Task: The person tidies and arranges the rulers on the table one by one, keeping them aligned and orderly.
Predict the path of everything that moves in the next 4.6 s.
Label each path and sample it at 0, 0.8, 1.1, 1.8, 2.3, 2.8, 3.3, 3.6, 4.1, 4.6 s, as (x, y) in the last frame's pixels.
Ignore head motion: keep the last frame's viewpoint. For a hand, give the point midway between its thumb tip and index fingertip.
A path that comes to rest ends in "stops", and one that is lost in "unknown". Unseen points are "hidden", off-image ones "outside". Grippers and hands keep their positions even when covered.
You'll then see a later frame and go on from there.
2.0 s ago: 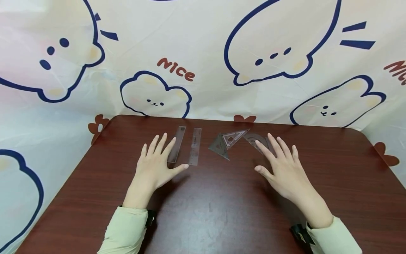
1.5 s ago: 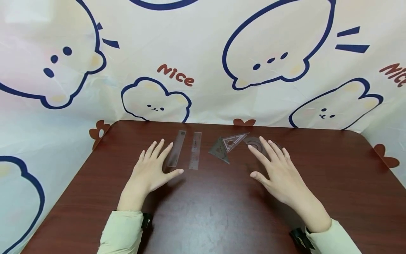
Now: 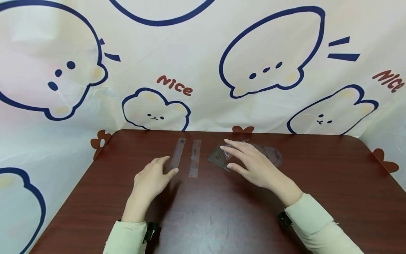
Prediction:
left hand: (169, 164) (168, 167) (166, 167) (167, 171) stops
right hand: (220, 157) (202, 148) (198, 144) (185, 142) (183, 139) (179, 137) (179, 138) (179, 139) (180, 138) (179, 135)

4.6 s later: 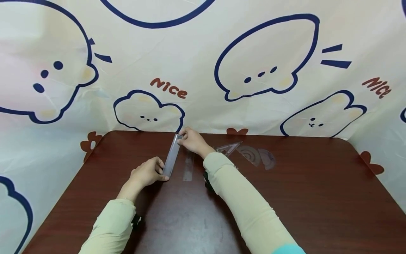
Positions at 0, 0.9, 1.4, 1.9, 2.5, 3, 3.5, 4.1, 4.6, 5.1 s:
clear straight ruler with dark logo: (172, 156) (171, 155) (164, 160) (157, 167) (150, 176) (140, 180) (134, 189) (126, 197) (125, 202) (121, 206)
left hand: (161, 173) (157, 171) (150, 177) (144, 185) (136, 193) (126, 197) (119, 206) (113, 214) (112, 221) (104, 228)
right hand: (174, 138) (175, 137) (166, 139) (159, 145) (153, 152) (143, 157) (138, 166) (131, 174) (130, 180) (125, 184)

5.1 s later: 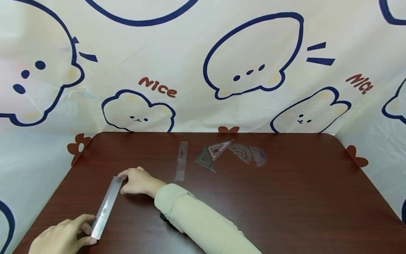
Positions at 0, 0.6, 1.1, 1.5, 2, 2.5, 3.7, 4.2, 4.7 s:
left hand: (94, 232) (91, 232) (91, 234) (97, 225) (114, 211) (130, 204) (157, 191) (166, 184) (171, 177)
right hand: (115, 185) (110, 187) (108, 188) (109, 183) (112, 177) (131, 167) (173, 143) (177, 143) (181, 142)

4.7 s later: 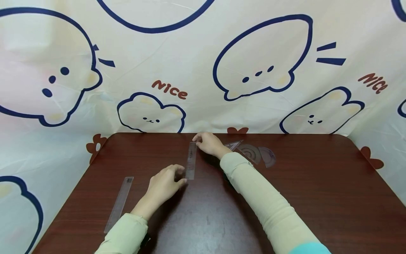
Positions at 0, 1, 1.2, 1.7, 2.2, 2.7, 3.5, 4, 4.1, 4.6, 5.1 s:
clear straight ruler with printed markings: (191, 161) (191, 161) (191, 161) (191, 161) (191, 160) (192, 159) (187, 161) (185, 166) (185, 166) (182, 170) (175, 175)
left hand: (182, 175) (185, 173) (184, 174) (185, 173) (185, 173) (185, 173) (180, 178) (179, 182) (178, 183) (175, 187) (167, 192)
right hand: (191, 142) (190, 143) (189, 143) (189, 143) (189, 144) (188, 142) (185, 142) (184, 148) (183, 149) (182, 152) (174, 155)

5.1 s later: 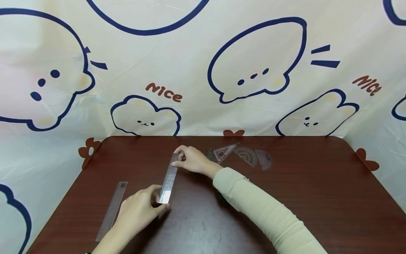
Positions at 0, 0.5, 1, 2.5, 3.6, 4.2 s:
clear straight ruler with printed markings: (169, 179) (159, 187) (146, 197) (127, 214) (129, 210) (118, 207)
left hand: (162, 197) (152, 207) (140, 219) (123, 236) (122, 233) (123, 229)
right hand: (169, 159) (158, 166) (146, 176) (130, 190) stops

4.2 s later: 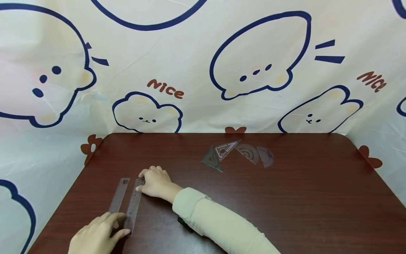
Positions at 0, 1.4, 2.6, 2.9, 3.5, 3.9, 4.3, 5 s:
left hand: (125, 225) (155, 193) (181, 179) (191, 178) (200, 165) (205, 165) stops
right hand: (133, 184) (161, 173) (203, 158) (207, 157) stops

